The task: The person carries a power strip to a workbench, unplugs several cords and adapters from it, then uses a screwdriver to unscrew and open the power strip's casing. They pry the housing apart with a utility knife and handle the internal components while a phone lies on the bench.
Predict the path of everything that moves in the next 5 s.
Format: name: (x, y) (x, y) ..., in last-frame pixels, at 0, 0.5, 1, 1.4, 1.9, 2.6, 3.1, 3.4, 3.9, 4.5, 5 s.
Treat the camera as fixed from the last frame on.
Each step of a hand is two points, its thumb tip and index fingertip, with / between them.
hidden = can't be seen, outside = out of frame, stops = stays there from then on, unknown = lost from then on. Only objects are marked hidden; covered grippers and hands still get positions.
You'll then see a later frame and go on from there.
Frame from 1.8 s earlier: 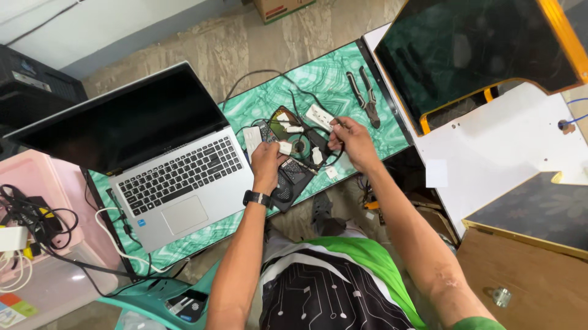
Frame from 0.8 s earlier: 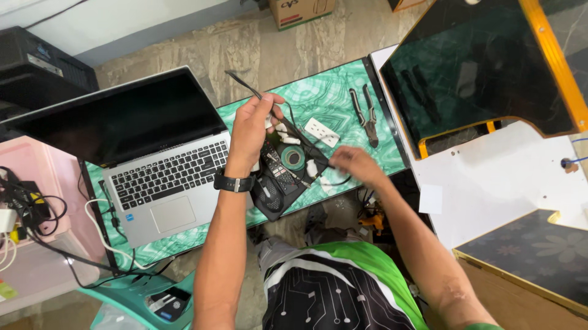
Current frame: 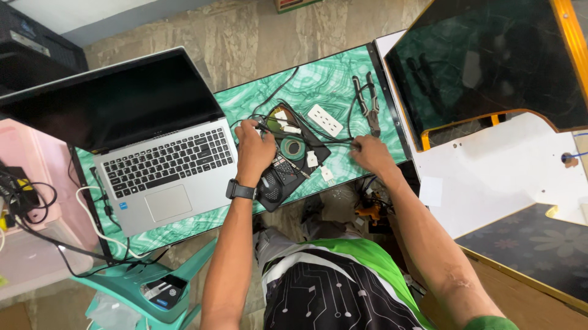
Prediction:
black electrical cord: (329, 142) (324, 151) (340, 160) stops
bunch of small white plugs: (288, 125) (288, 125) (288, 125) (288, 125) (288, 125) (288, 125) (287, 123) (288, 121) (355, 127) (309, 143) (355, 121)
left hand: (269, 133)/(254, 122) (291, 149)/(287, 130) (310, 202)/(316, 189) (316, 255)/(322, 247) (313, 263)/(319, 257) (283, 186)/(286, 183) (289, 125)/(280, 117) (296, 130)/(284, 115) (287, 124)/(283, 120) (293, 117)/(287, 111) (306, 114)/(301, 112)
right hand: (349, 151)/(354, 145) (340, 145)/(343, 136) (344, 206)/(349, 201) (342, 263)/(347, 257) (329, 270)/(334, 265) (318, 180)/(324, 163) (305, 168)/(312, 153) (312, 163)/(313, 146) (362, 124)/(354, 113) (310, 147)/(307, 134) (357, 106)/(350, 105)

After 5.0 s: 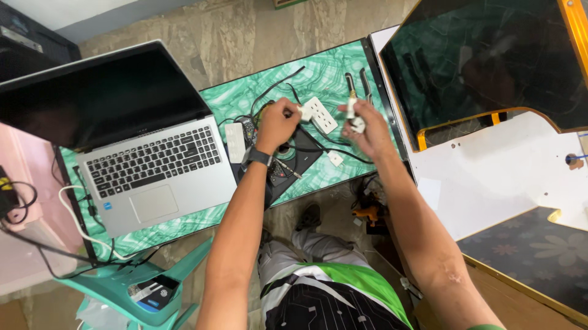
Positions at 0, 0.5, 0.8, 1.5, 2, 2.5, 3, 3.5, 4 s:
bunch of small white plugs: (354, 117) (291, 118) (181, 173) (13, 296) (18, 300) outside (15, 241) outside hidden
translucent flip lid of pink storage box: (28, 257) (28, 257) (28, 257) (28, 257) (5, 244) outside outside outside outside
left hand: (302, 110)/(297, 107) (217, 126)/(230, 123) (155, 164)/(176, 155) outside outside outside outside outside (33, 290)/(41, 276)
right hand: (356, 101)/(348, 99) (291, 104)/(275, 101) (170, 161)/(162, 156) (14, 287)/(7, 283) (28, 295)/outside outside outside outside (19, 286)/(1, 283)

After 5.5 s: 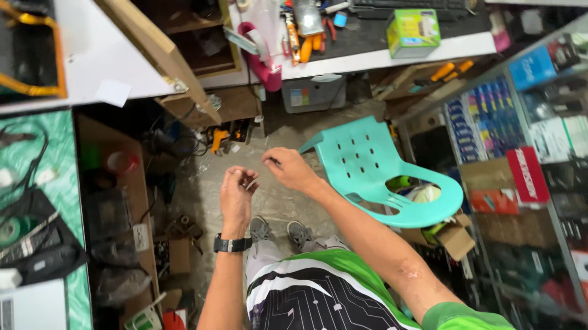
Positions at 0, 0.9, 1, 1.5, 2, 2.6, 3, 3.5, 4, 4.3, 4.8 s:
long orange-handled screwdriver: hidden hidden hidden hidden hidden (302, 52) (302, 52) (305, 54) (306, 62) (306, 50) (258, 12)
black smartphone: (309, 16) (309, 16) (309, 16) (309, 16) (309, 16) (309, 16) (309, 16) (318, 6) (344, 45) stops
left hand: (237, 172)/(242, 172) (120, 182)/(122, 177) (108, 180)/(111, 176) (89, 174)/(95, 171) (187, 152)/(193, 150) (309, 85)/(305, 79) (309, 68)/(298, 56) (305, 71)/(296, 73) (304, 84)/(296, 78) (304, 72)/(296, 67) (258, 44)/(240, 23)
right hand: (266, 162)/(265, 160) (135, 156)/(130, 149) (122, 153)/(119, 148) (91, 150)/(89, 148) (199, 148)/(198, 143) (318, 100)/(326, 95) (304, 45)/(325, 25) (313, 32)/(327, 7) (338, 70)/(360, 46) (323, 58)/(320, 30) (256, 35)/(242, 18)

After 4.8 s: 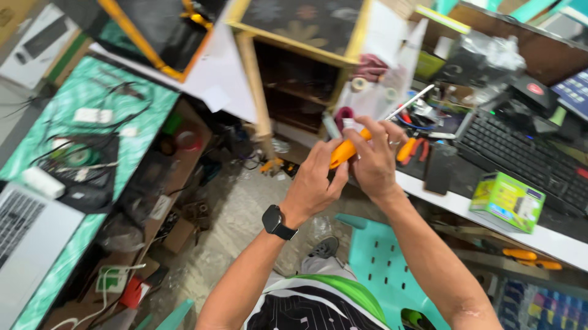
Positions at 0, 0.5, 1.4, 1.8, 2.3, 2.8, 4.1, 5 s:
white power strip: (93, 116) (93, 116) (93, 116) (93, 116) (93, 116) (110, 120) (32, 102) (38, 103)
long orange-handled screwdriver: (362, 138) (164, 133) (51, 123) (53, 113) (55, 79) (88, 77) outside outside
left hand: (343, 165)/(339, 140) (158, 186)/(140, 158) (66, 184)/(63, 181) (61, 186)/(41, 186) (56, 137)/(49, 130) (99, 128)/(97, 116) (1, 82)/(20, 74) (6, 85)/(24, 78)
right hand: (350, 147)/(346, 131) (169, 145)/(146, 134) (58, 131)/(40, 117) (61, 120)/(40, 102) (55, 87)/(45, 60) (90, 84)/(83, 64) outside outside

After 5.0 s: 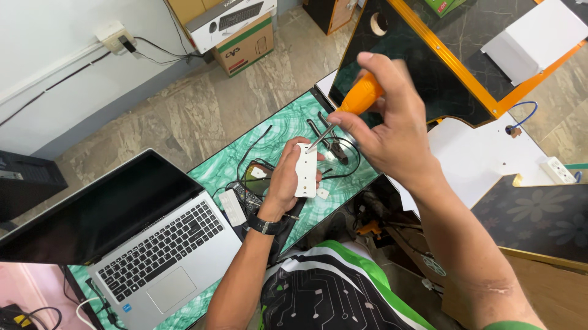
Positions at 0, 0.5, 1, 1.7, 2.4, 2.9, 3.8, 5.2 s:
white power strip: (306, 171) (352, 198) (418, 307) outside outside outside outside outside
long orange-handled screwdriver: (351, 105) (421, 144) outside outside outside outside outside outside
left hand: (295, 147)/(309, 142) (350, 172)/(362, 174) (427, 278)/(435, 286) outside outside outside outside outside
right hand: (335, 115)/(365, 61) (413, 151)/(432, 109) outside outside outside outside outside outside

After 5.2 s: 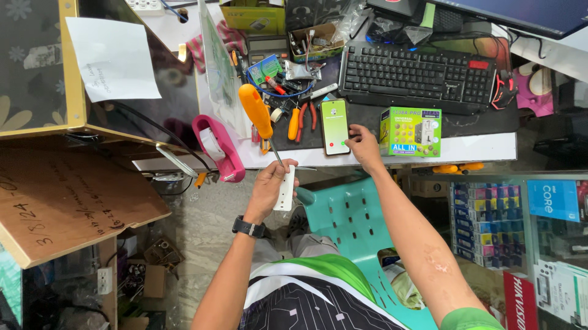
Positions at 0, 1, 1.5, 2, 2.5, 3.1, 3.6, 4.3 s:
long orange-handled screwdriver: (262, 124) (272, 119) (269, 117) (264, 118) (257, 121) (293, 124) (296, 136) (303, 137)
left hand: (280, 166)/(288, 173) (287, 165)/(295, 173) (286, 166)/(294, 174) (283, 167)/(291, 175) (279, 172)/(287, 179) (290, 173)/(298, 173) (279, 169)/(294, 166) (291, 167)/(304, 165)
right hand: (343, 139)/(348, 122) (341, 142)/(347, 123) (345, 139)/(349, 123) (337, 143)/(349, 126) (340, 141)/(349, 125) (306, 146)/(303, 111) (291, 150)/(306, 95) (290, 149)/(315, 100)

